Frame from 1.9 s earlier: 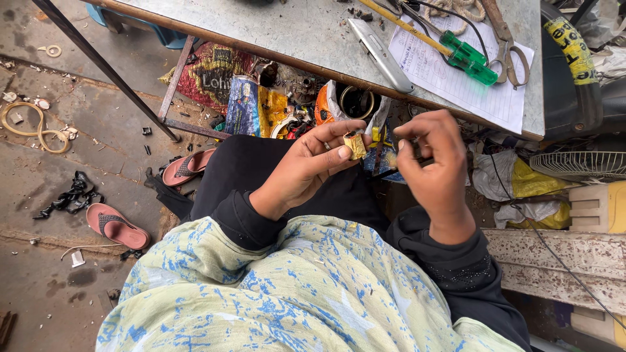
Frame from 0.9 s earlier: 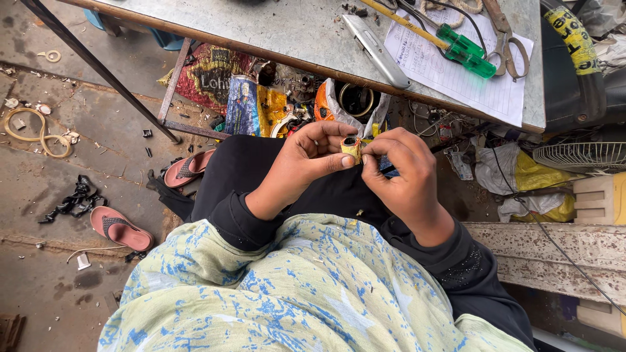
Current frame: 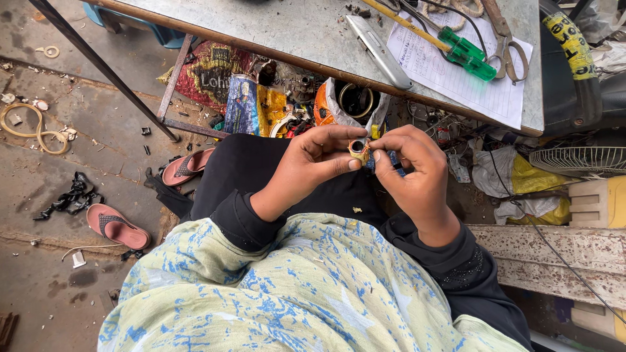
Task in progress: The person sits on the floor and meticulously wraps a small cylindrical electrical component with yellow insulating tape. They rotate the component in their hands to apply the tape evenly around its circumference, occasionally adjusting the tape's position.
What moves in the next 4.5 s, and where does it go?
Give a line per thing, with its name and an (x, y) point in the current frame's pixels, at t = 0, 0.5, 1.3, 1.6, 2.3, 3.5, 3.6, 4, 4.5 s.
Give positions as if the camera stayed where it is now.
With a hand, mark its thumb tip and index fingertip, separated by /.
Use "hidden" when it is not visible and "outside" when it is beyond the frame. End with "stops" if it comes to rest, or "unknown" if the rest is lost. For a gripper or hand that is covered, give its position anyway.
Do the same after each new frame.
small yellow-taped cylindrical coil: (358, 150) (360, 157) (358, 144) (351, 143) (354, 149) (330, 117) (332, 122) (333, 152) (322, 156)
scrap of yellow tape: hidden hidden hidden hidden hidden (338, 194) (346, 174) (371, 173) (365, 157)
left hand: (353, 164)/(360, 133) (357, 168)/(359, 143) (354, 156)/(357, 125) (355, 157)/(345, 129) (356, 162)/(345, 136) (331, 128)/(334, 108) (327, 131)/(331, 109) (346, 158)/(357, 146) (356, 161)/(353, 153)
right hand: (379, 154)/(377, 146) (374, 157)/(379, 152) (377, 168)/(378, 164) (378, 149)/(375, 139) (370, 156)/(378, 155) (352, 189)/(358, 189) (362, 173)/(369, 171) (381, 168)/(392, 163) (371, 165)/(383, 150)

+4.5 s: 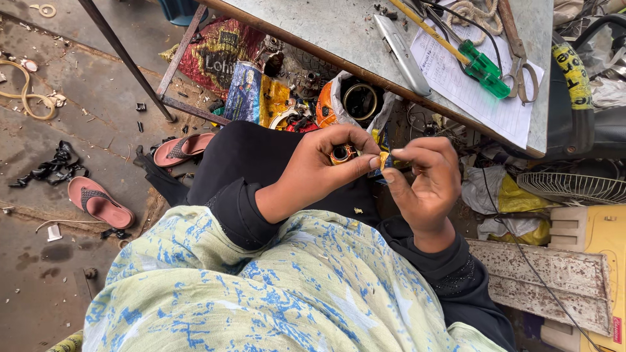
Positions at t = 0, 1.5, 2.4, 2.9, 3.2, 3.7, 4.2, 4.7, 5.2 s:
small yellow-taped cylindrical coil: (341, 154) (376, 144) (368, 145) (373, 155) (365, 143) (360, 133) (367, 145) stops
left hand: (375, 163)/(373, 154) (373, 158)/(389, 123) (364, 158)/(362, 130) (369, 171)/(371, 136) (363, 158)/(371, 133) (353, 145)/(366, 120) (359, 155)/(376, 134) stops
right hand: (388, 168)/(401, 154) (396, 153)/(397, 138) (384, 160)/(388, 158) (396, 152)/(396, 150) (397, 160)/(396, 156) (397, 162)/(395, 152) (386, 155)/(394, 147) (391, 156)/(395, 152) (390, 146)/(395, 142)

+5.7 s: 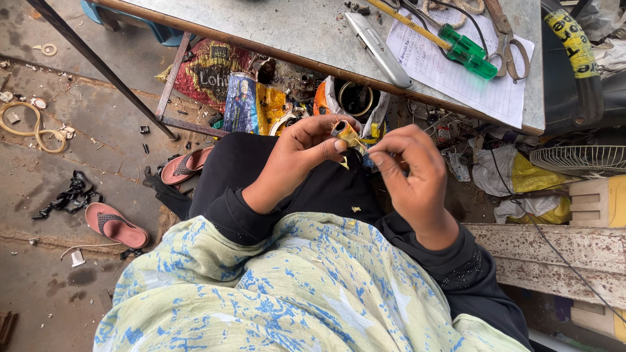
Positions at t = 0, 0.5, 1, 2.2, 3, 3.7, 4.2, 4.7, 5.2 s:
small yellow-taped cylindrical coil: (345, 133) (337, 132) (305, 108) (324, 128) (201, 62) (291, 104) (307, 108) (345, 148) (312, 110)
thin copper wire: hidden hidden hidden (363, 173) (320, 130) (376, 169) (364, 141) (439, 122) (355, 142)
left hand: (340, 143)/(350, 122) (335, 140)/(342, 118) (294, 102)/(318, 103) (333, 142)/(322, 116) (214, 66)/(196, 52) (275, 98)/(294, 98) (297, 106)/(305, 94) (343, 151)/(345, 140) (300, 114)/(305, 93)
right hand: (374, 151)/(377, 149) (376, 153)/(377, 148) (332, 180)/(334, 176) (407, 118)/(349, 150) (352, 161)/(349, 152) (349, 164)/(346, 155) (375, 144)/(362, 136) (447, 114)/(431, 125) (360, 153)/(362, 135)

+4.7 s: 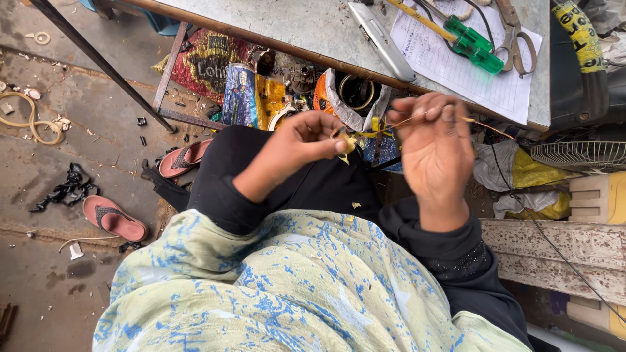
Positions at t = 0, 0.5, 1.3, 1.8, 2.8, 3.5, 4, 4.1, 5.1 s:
small yellow-taped cylindrical coil: (343, 142) (310, 102) (353, 135) (318, 105) (351, 142) (353, 146) (352, 138) (350, 138) (349, 143)
thin copper wire: (440, 115) (353, 136) (398, 154) (398, 183) (413, 158) (393, 172) (417, 164) (420, 166) (386, 166)
left hand: (341, 145)/(343, 134) (298, 106)/(302, 85) (346, 152)/(355, 119) (322, 118)/(325, 94) (349, 159)/(352, 128) (353, 161)/(351, 137) (346, 146)/(357, 123) (347, 147)/(357, 121) (350, 160)/(360, 126)
right hand: (448, 107)/(432, 119) (359, 147)/(361, 129) (364, 149)/(368, 136) (364, 174)/(367, 169) (373, 139)/(368, 133) (366, 144)/(369, 141) (382, 136)/(381, 129) (384, 136)/(382, 129) (365, 147)/(368, 141)

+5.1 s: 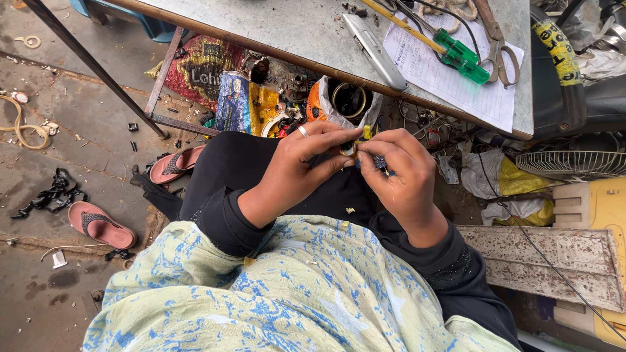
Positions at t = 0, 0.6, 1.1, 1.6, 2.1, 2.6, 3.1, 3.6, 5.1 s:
small yellow-taped cylindrical coil: (347, 148) (348, 150) (347, 144) (349, 150) (337, 129) (331, 116) (354, 144) (352, 146) (348, 146)
thin copper wire: (383, 170) (388, 161) (387, 161) (407, 154) (401, 155) (390, 154) (395, 152) (392, 158) (375, 151)
left hand: (348, 164)/(358, 131) (348, 165)/(357, 128) (347, 160)/(355, 120) (343, 157)/(351, 125) (320, 128)/(333, 110) (313, 119)/(329, 109) (344, 147)/(356, 143) (345, 158)/(346, 145) (343, 160)/(346, 142)
right hand: (363, 151)/(366, 146) (365, 155)/(366, 146) (362, 150)/(365, 145) (380, 143)/(382, 141) (375, 151)/(377, 147) (360, 153)/(365, 139) (367, 142)/(369, 135) (367, 148)/(368, 141) (360, 148)/(354, 146)

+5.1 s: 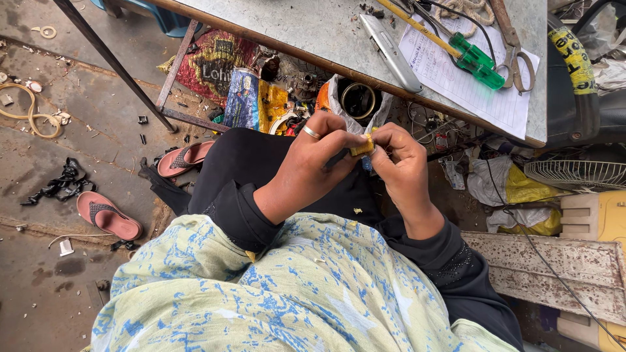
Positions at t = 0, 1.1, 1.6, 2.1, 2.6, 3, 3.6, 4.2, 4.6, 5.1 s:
small yellow-taped cylindrical coil: (361, 146) (365, 148) (360, 145) (354, 136) (367, 161) (357, 173) (343, 177) (332, 157) (323, 142) (329, 144)
thin copper wire: (387, 152) (397, 172) (389, 167) (430, 146) (398, 145) (374, 157) (362, 158) (359, 145) (355, 138) (362, 142)
left hand: (356, 159)/(361, 141) (362, 163)/(365, 135) (355, 159)/(359, 135) (347, 146)/(349, 120) (364, 170)/(370, 154) (357, 157)/(371, 165) (361, 154)/(368, 167) (348, 143)/(348, 140) (350, 142)/(346, 133) (357, 154)/(357, 107)
right hand: (372, 149)/(367, 146) (376, 157)/(380, 140) (378, 157)/(383, 153) (424, 142)/(426, 138) (394, 146)/(398, 140) (389, 146)/(386, 133) (371, 136)/(373, 132) (353, 152)/(350, 128) (362, 141)/(357, 135) (377, 130)/(370, 129)

